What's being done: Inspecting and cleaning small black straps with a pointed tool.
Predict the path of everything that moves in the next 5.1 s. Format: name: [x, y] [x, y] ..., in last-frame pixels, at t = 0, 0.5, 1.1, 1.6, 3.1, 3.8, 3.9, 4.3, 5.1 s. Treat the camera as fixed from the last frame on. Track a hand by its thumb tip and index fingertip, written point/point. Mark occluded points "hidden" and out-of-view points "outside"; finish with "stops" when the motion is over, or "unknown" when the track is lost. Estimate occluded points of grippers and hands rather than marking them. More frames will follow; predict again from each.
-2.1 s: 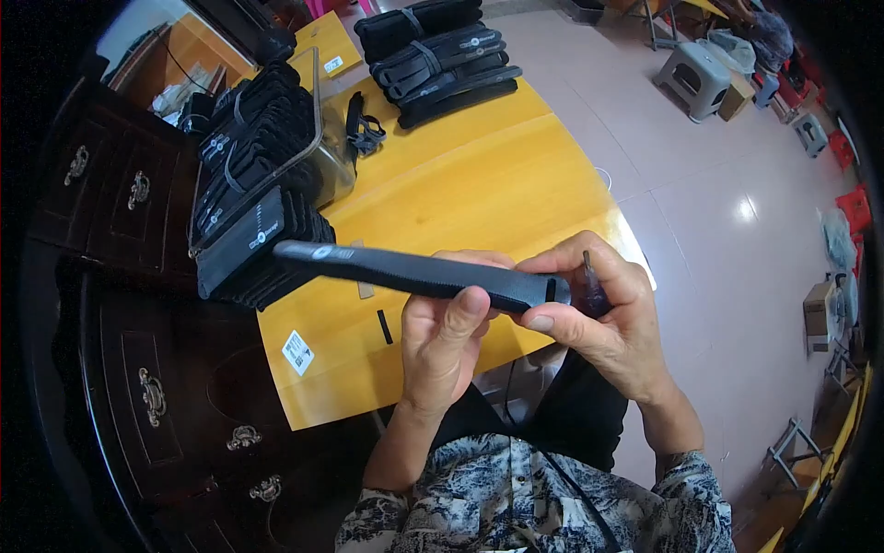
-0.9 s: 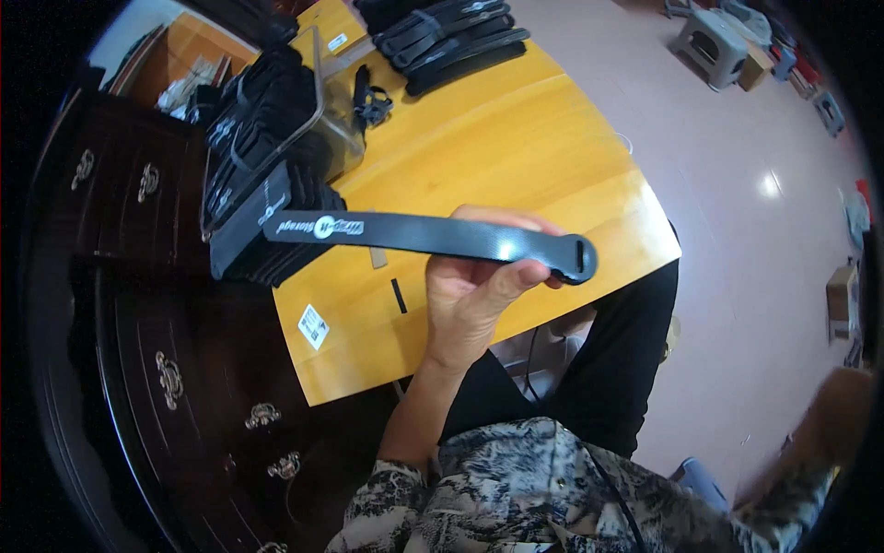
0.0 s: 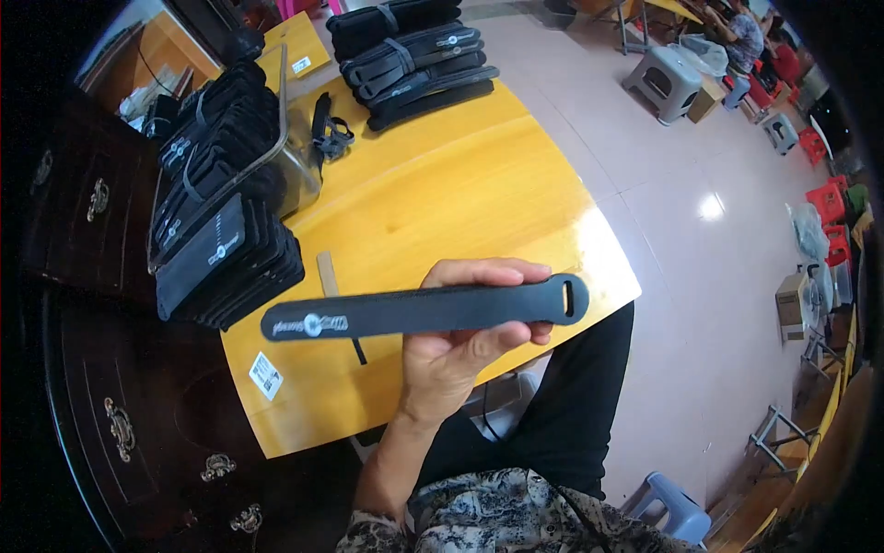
stack of black straps: [425, 310] [351, 291] [377, 293] [382, 347] [420, 356] [452, 378] [453, 383] [468, 386] [471, 408]
pointed tool with purple handle: hidden hidden [534, 301] [517, 302] [524, 317] [525, 319] [521, 321] [525, 321] [520, 332]
left hand: [532, 336]/[511, 265] [429, 278]/[434, 254] [471, 279]/[446, 249] [473, 302]/[432, 272] [497, 311]/[446, 291] [508, 313]/[466, 306] [506, 316]/[469, 313] [503, 314]/[480, 314] [506, 336]/[476, 336]
right hand: [774, 268]/[745, 243] [601, 309]/[592, 304] [522, 303]/[516, 282] [518, 315]/[510, 294] [539, 324]/[503, 310] [543, 322]/[503, 314] [539, 324]/[500, 314] [539, 320]/[502, 310] [541, 337]/[514, 328]

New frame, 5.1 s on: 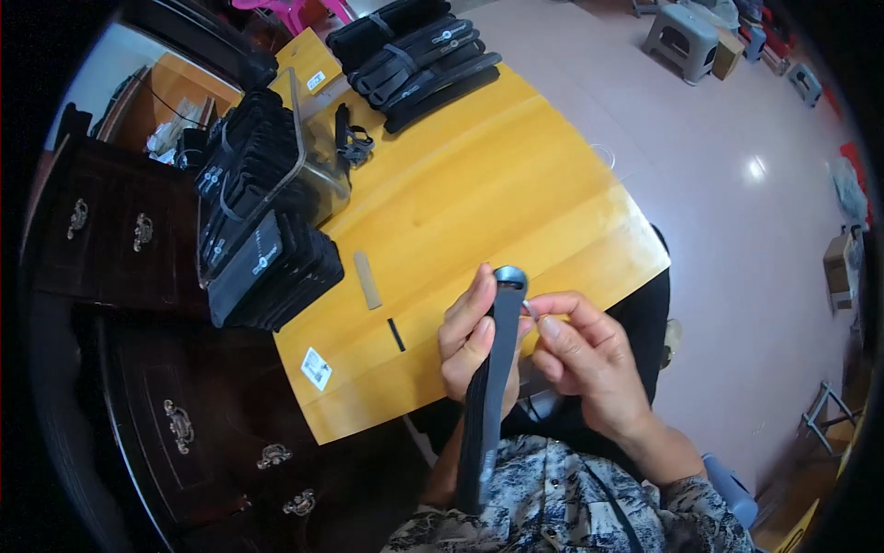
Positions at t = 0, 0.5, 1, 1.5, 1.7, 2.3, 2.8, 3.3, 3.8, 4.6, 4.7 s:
stack of black straps: [489, 390] [494, 388] [467, 369] [455, 297] [457, 304] [463, 275] [543, 300] [423, 322] [415, 292] [406, 307] [401, 317]
pointed tool with purple handle: [535, 315] [550, 323] [574, 318] [564, 324] [569, 322] [625, 309] [598, 160] [518, 123] [472, 107] [449, 120] [474, 137]
black strap with white logo: hidden hidden hidden hidden hidden [468, 274] [560, 261] [647, 57] [530, 102] [490, 106] [489, 110]
left hand: [524, 320]/[487, 322] [528, 324]/[490, 327] [541, 339]/[498, 314] [540, 322]/[531, 281] [560, 333]/[549, 298] [512, 325]/[535, 311] [547, 383]/[566, 397] [481, 394]/[504, 383] [433, 334]/[483, 352] [453, 358]/[495, 347] [461, 367]/[500, 352]
right hand: [554, 319]/[531, 312] [558, 326]/[542, 305] [586, 315]/[582, 310] [583, 332]/[576, 311] [592, 337]/[583, 312] [589, 360]/[581, 288] [564, 190]/[558, 193] [655, 48]/[663, 51] [480, 109]/[487, 109] [438, 136]/[457, 120] [465, 145]/[486, 135]

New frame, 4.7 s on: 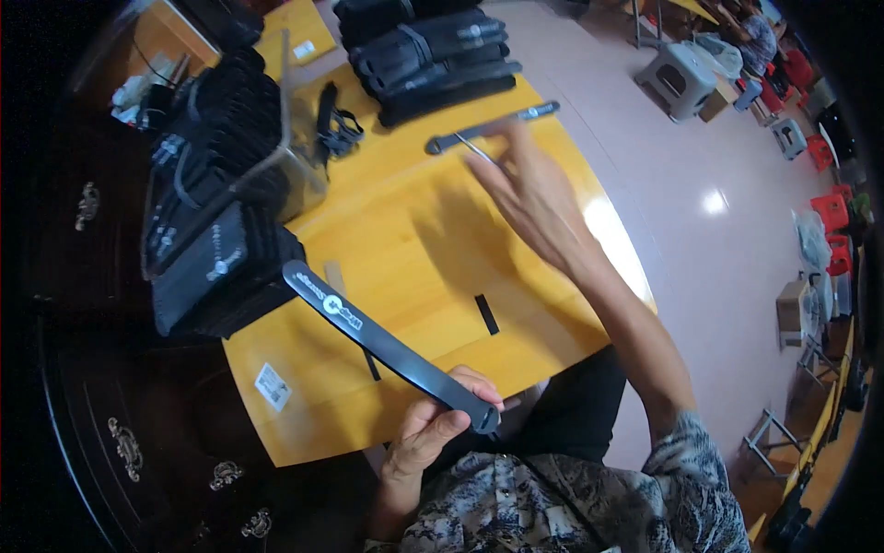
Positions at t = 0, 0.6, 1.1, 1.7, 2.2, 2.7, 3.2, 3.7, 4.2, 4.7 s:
stack of black straps: [387, 351] [432, 380] [429, 398] [426, 396] [435, 425] [472, 443] [472, 444] [471, 441] [475, 440] [461, 419]
pointed tool with purple handle: [486, 158] [580, 392] [539, 394] [537, 388] [530, 387] [532, 385] [532, 389] [526, 382] [539, 382] [538, 374]
left hand: [457, 413]/[491, 393] [500, 385]/[504, 331] [502, 383]/[490, 337] [507, 376]/[482, 332] [509, 376]/[478, 346] [512, 372]/[493, 360] [521, 375]/[492, 364] [516, 373]/[485, 365] [522, 372]/[493, 360] [518, 385]/[482, 355]
right hand: [476, 166]/[497, 157] [588, 407]/[582, 386] [551, 404]/[531, 382] [549, 395]/[527, 372] [545, 395]/[517, 373] [546, 389]/[515, 369] [550, 390]/[516, 372] [540, 396]/[518, 376] [554, 382]/[527, 372] [543, 389]/[554, 367]

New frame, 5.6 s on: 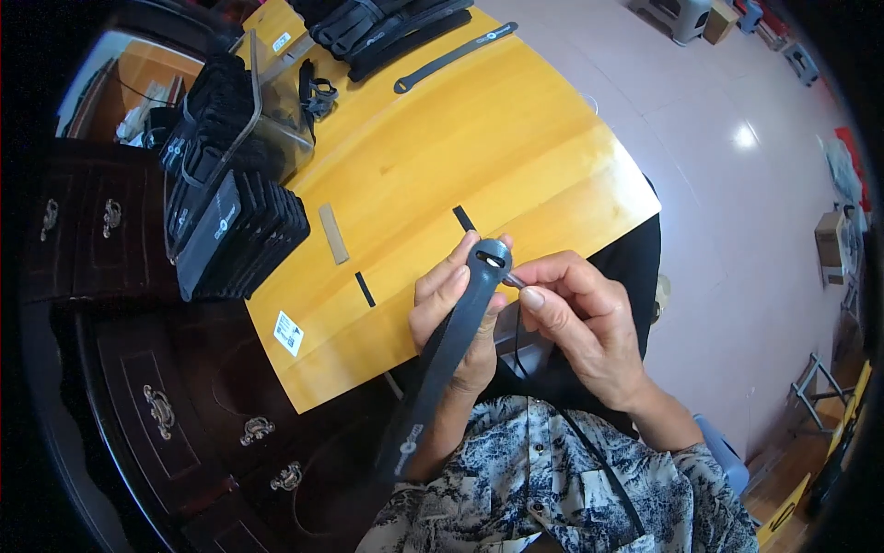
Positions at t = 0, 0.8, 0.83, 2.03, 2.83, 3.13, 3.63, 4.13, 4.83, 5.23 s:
stack of black straps: [442, 357] [386, 304] [388, 303] [420, 245] [549, 282] [435, 294] [425, 274] [404, 279] [397, 276] [371, 287]
pointed tool with purple handle: [515, 281] [509, 286] [513, 286] [550, 237] [643, 5] [580, 16] [484, 51] [408, 95] [414, 106] [442, 101]
black strap with white logo: hidden hidden hidden [425, 243] [596, 96] [646, 41] [530, 51] [487, 79] [477, 78] [466, 79]
left hand: [504, 296]/[457, 273] [505, 297]/[470, 253] [509, 296]/[475, 251] [508, 295]/[509, 240] [527, 393]/[542, 378] [476, 385]/[483, 360] [479, 356]/[483, 332] [463, 350]/[464, 324] [458, 344]/[463, 310] [404, 321]/[448, 303]
right hand: [535, 290]/[521, 276] [552, 306]/[522, 265] [556, 306]/[526, 266] [522, 274]/[517, 260] [607, 6]/[610, 18] [683, 8]/[683, 10] [500, 57]/[507, 53] [429, 93]/[429, 88] [415, 111]/[427, 100] [434, 123]/[455, 105]

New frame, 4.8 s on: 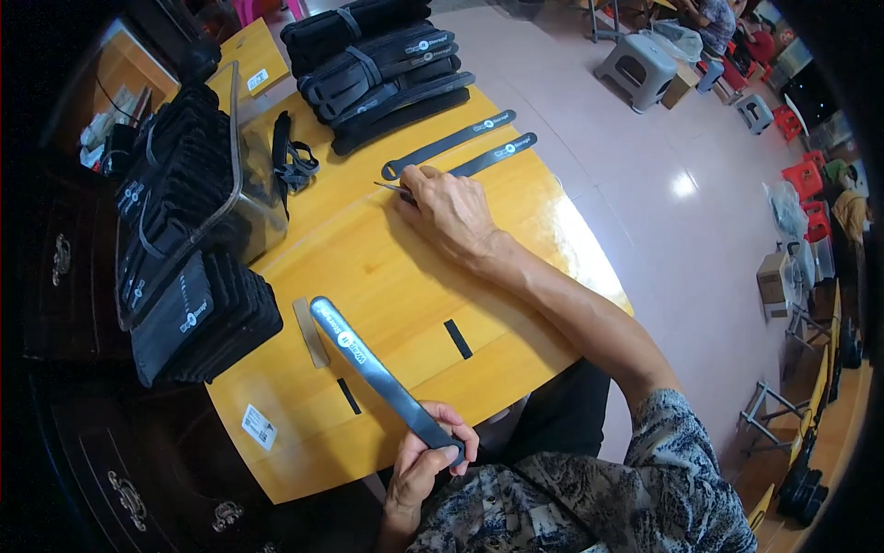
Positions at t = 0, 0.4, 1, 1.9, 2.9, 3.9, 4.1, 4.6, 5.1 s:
stack of black straps: [384, 382] [369, 403] [403, 428] [410, 461] [462, 499] [453, 493] [457, 494] [409, 460] [401, 469]
pointed tool with purple handle: [402, 192] [444, 203] [523, 446] [527, 438] [509, 436] [511, 433] [518, 429] [514, 440] [520, 447]
left hand: [452, 447]/[453, 415] [409, 439]/[445, 415] [467, 423]/[475, 378] [496, 429]/[474, 393] [487, 421]/[475, 423] [494, 432]/[468, 430] [498, 436]/[476, 428] [503, 455]/[487, 401] [526, 463]/[521, 430]
right hand: [403, 198]/[416, 187] [435, 228]/[456, 207] [538, 455]/[524, 438] [540, 447]/[516, 426] [527, 442]/[500, 422] [525, 434]/[511, 409] [534, 432]/[519, 407] [542, 450]/[528, 434] [552, 451]/[533, 434]

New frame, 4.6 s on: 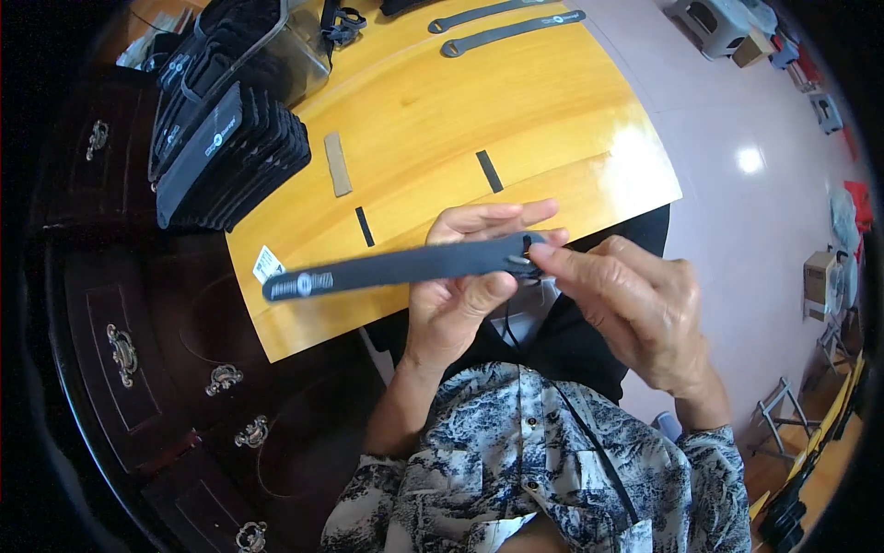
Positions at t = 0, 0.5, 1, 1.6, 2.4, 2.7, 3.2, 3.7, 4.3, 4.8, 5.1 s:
stack of black straps: [403, 265] [395, 289] [391, 233] [498, 197] [382, 197] [377, 191] [361, 199] [352, 202] [355, 211] [366, 234] [409, 227]
pointed tool with purple handle: [535, 264] [542, 276] [600, 257] [635, 169] [657, 38] [542, 43] [470, 50] [460, 60] [487, 52] [600, 228] [583, 281]
black strap with white logo: hidden hidden [395, 233] [516, 212] [626, 55] [589, 40] [548, 59] [531, 57] [543, 47] [560, 49] [560, 49]
left hand: [519, 273]/[508, 214] [546, 309]/[546, 270] [504, 262]/[529, 256] [585, 307]/[585, 340] [477, 304]/[504, 294] [456, 282]/[481, 268] [430, 275]/[459, 265] [382, 264]/[451, 259] [414, 271]/[439, 220] [437, 262]/[454, 220] [502, 251]/[496, 205]
right hand: [568, 292]/[552, 253] [579, 298]/[558, 254] [563, 294]/[547, 220] [600, 190]/[598, 190] [651, 39]/[671, 53] [546, 49]/[570, 53] [476, 58]/[494, 58] [460, 73]/[479, 67] [475, 79]/[504, 58] [619, 253]/[607, 235] [588, 308]/[592, 277]

